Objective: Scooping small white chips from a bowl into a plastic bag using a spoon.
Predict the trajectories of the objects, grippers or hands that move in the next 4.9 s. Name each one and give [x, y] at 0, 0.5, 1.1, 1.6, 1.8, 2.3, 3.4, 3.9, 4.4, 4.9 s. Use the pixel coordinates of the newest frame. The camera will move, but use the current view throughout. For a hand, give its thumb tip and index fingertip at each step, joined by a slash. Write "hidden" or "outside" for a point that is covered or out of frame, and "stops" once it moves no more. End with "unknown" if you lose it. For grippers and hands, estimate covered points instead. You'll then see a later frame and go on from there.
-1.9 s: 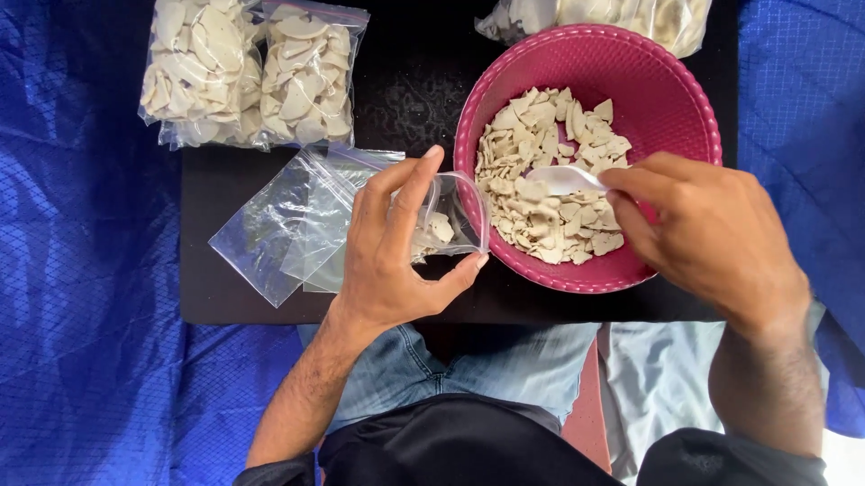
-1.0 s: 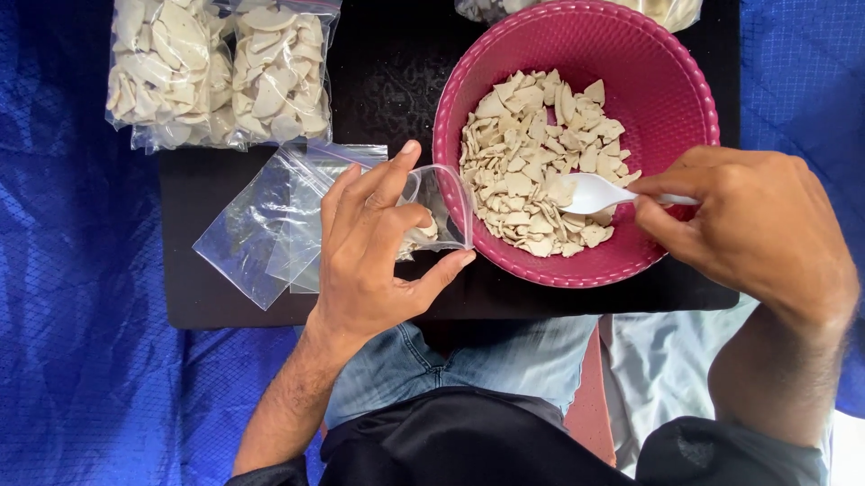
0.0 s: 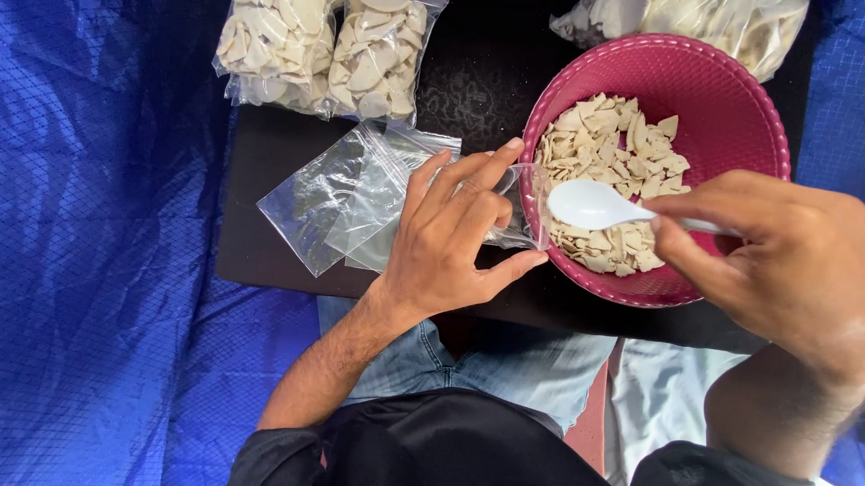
white plastic spoon: [624, 209] [674, 226] [702, 218] [687, 180] [686, 206] [662, 221] [625, 194] [614, 161] [649, 185] [645, 195]
clear zip bag partly filled with chips: [514, 211] [522, 213] [520, 216] [513, 207] [521, 205] [510, 205] [508, 196] [506, 191] [494, 210] [509, 213]
left hand: [543, 247]/[496, 232] [527, 249]/[515, 243] [523, 256]/[509, 250] [527, 233]/[514, 232] [519, 230]/[530, 230] [534, 248]/[531, 242] [522, 239]/[523, 231] [525, 243]/[517, 239] [459, 212]/[467, 196] [503, 223]/[509, 210]
right hand: [660, 228]/[657, 208] [712, 232]/[710, 220] [745, 225]/[741, 208] [727, 198]/[732, 178] [723, 212]/[728, 199] [694, 220]/[703, 215] [659, 199]/[661, 191] [659, 184]/[664, 164] [683, 187]/[688, 183] [667, 185]/[676, 191]

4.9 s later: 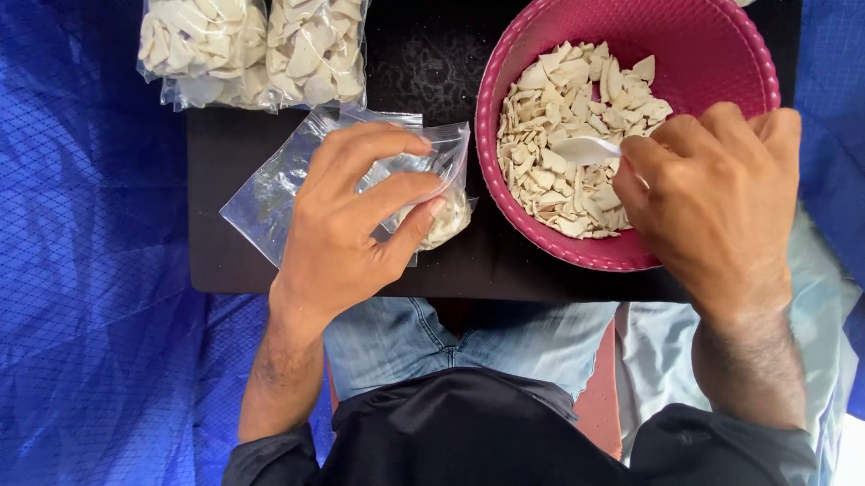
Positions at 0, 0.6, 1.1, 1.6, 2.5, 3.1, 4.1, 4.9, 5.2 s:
white plastic spoon: [605, 151] [584, 147] [581, 149] [531, 153] [650, 231] [635, 143] [626, 100] [617, 166] [630, 89]
clear zip bag partly filled with chips: [441, 192] [449, 195] [440, 191] [435, 206] [431, 198] [452, 208] [450, 211] [442, 210] [452, 212]
left hand: [438, 203]/[437, 189] [447, 208]/[441, 199] [446, 208]/[440, 202] [455, 233]/[449, 228] [426, 212]/[415, 205] [443, 221]/[436, 212] [446, 231]/[436, 220] [465, 227]/[453, 218] [470, 232]/[458, 218]
right hand: [628, 137]/[639, 141] [606, 133]/[618, 135] [617, 149]/[616, 137] [573, 165]/[582, 144] [684, 216]/[700, 221] [687, 145]/[693, 156] [661, 117]/[663, 105] [654, 173]/[663, 167] [666, 91]/[671, 86]

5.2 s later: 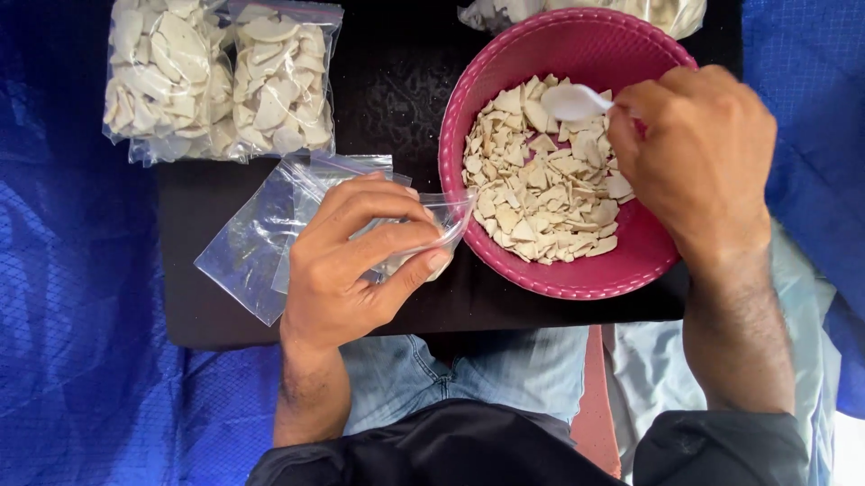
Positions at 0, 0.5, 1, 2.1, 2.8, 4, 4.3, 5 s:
white plastic spoon: [595, 103] [569, 148] [577, 148] [585, 134] [614, 150] [619, 146] [613, 165] [608, 171]
clear zip bag partly filled with chips: [430, 236] [439, 220] [437, 220] [406, 236] [404, 208] [415, 215] stops
left hand: [449, 255]/[435, 242] [458, 253]/[448, 237] [456, 259]/[448, 240] [409, 237]/[401, 229] [402, 225]/[390, 217] [413, 241]/[402, 231] [408, 239]/[396, 229] [413, 244]/[400, 235]
right hand: [628, 102]/[632, 97] [605, 150]/[607, 137] [614, 154]/[613, 139] [626, 135]/[632, 126] [649, 151]/[665, 159] [641, 155]/[657, 147] [646, 163]/[659, 160] [647, 175]/[656, 166]

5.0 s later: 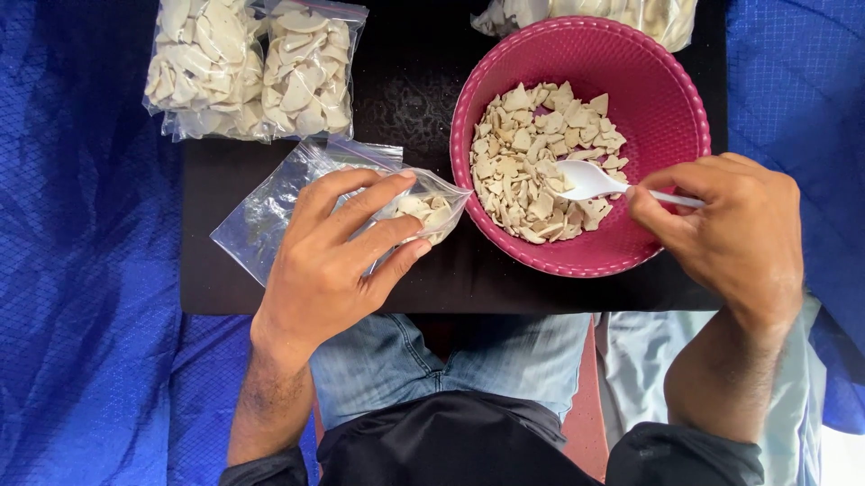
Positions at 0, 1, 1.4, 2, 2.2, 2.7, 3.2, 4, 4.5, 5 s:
white plastic spoon: [608, 185] [500, 190] [597, 153] [552, 321] [524, 310] [481, 272] [471, 221] [458, 250] [440, 246] [412, 234]
clear zip bag partly filled with chips: [426, 209] [405, 220] [413, 215] [365, 215] [354, 223] [352, 238] [349, 248] [337, 255] [320, 257] [302, 271]
small oblong white chip: hidden [474, 240] [448, 310] [448, 310] [443, 298] [408, 260] hidden hidden hidden hidden
small irregular white chip: hidden [456, 244] [442, 244] [422, 245] stops
left hand: [424, 241]/[412, 231] [429, 252]/[415, 243] [424, 241]/[418, 228] [373, 232]/[367, 228] [360, 237]/[352, 237] [360, 256]/[353, 257] [370, 263]/[360, 262] [351, 266]/[340, 271] [337, 266]/[321, 268] [321, 276]/[302, 276]
right hand: [645, 191]/[654, 183] [541, 205]/[550, 194] [626, 174]/[639, 165] [584, 337]/[594, 336] [547, 325]/[554, 319] [512, 286]/[515, 277] [509, 251]/[519, 242] [479, 266]/[483, 257] [460, 260]/[463, 251] [439, 245]/[436, 233]

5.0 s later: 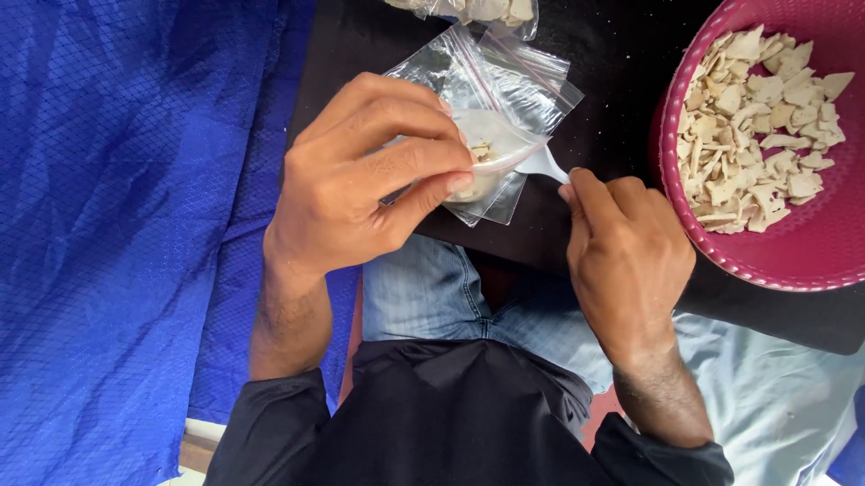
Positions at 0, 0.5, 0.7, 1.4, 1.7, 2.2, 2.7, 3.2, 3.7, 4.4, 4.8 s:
white plastic spoon: [549, 165] [522, 177] [515, 185] [556, 205] [534, 246] [543, 240] [505, 221] [594, 196] [685, 125] [779, 195] [766, 192]
clear zip bag partly filled with chips: [484, 155] [454, 135] [457, 130] [454, 142] [472, 105] [472, 95] [472, 95] [472, 95] [539, 116] [621, 146] [663, 161]
empty clear zip bag: [443, 68] [443, 68] [443, 68] [443, 68] [374, 112] [411, 87] stops
small irregular white chip: [572, 180] [572, 180] [572, 180] [572, 180] [572, 180] [513, 193] [462, 204] [544, 166] [607, 87] hidden hidden
left hand: [474, 173]/[463, 164] [458, 96]/[449, 83] [477, 82]/[465, 69] [489, 125]/[445, 88] [490, 199]/[379, 34] [454, 213]/[456, 187] [451, 214]/[459, 202] [533, 147]/outside [560, 147]/[531, 5] [617, 198]/[631, 25] [644, 240]/[700, 60]
right hand: [574, 188]/[580, 172] [555, 194]/[558, 182] [547, 201]/[553, 187] [585, 224]/[590, 215] [562, 253]/[572, 251] [573, 257]/[577, 250] [529, 235]/[534, 229] [634, 226]/[645, 210] [738, 147]/[759, 136] [844, 221]/[851, 197] [825, 203]/[822, 197]

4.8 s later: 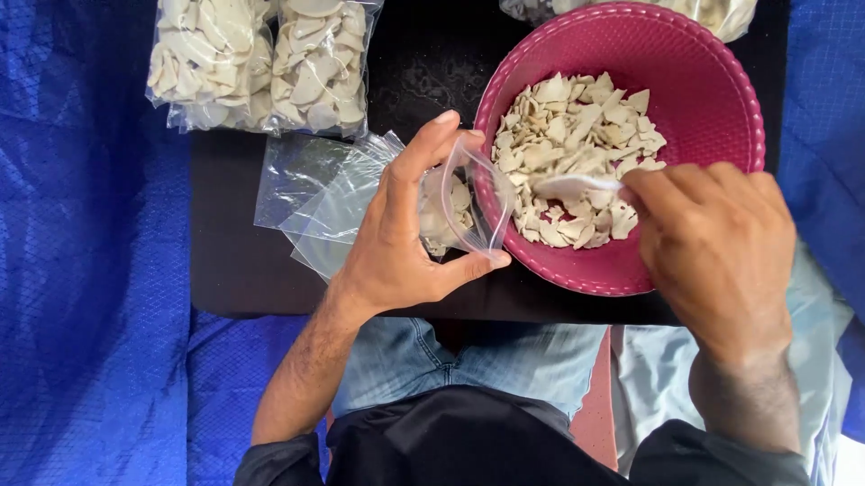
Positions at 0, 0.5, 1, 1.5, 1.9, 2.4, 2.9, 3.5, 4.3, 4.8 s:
white plastic spoon: [597, 184] [599, 111] [591, 141] [600, 157] [637, 136] [657, 211] [617, 225] [590, 220] [602, 182] [664, 161]
clear zip bag partly filled with chips: [459, 203] [467, 203] [451, 209] [418, 204] [427, 198] [441, 202] [447, 202] [448, 200] [442, 210] [416, 195]
left hand: [503, 258]/[446, 127] [510, 265]/[449, 125] [505, 259]/[441, 128] [472, 241]/[424, 137] [461, 243]/[438, 225] [474, 248]/[454, 180] [481, 250]/[462, 189] [485, 255]/[467, 205] [486, 252]/[458, 193] [455, 225]/[451, 207]
right hand: [642, 180]/[637, 176] [637, 119]/[642, 104] [636, 149]/[643, 131] [655, 178]/[665, 155] [666, 154]/[677, 144] [706, 209]/[722, 215] [656, 232]/[668, 217] [630, 228]/[637, 215] [654, 194]/[664, 171] [710, 169]/[720, 162]

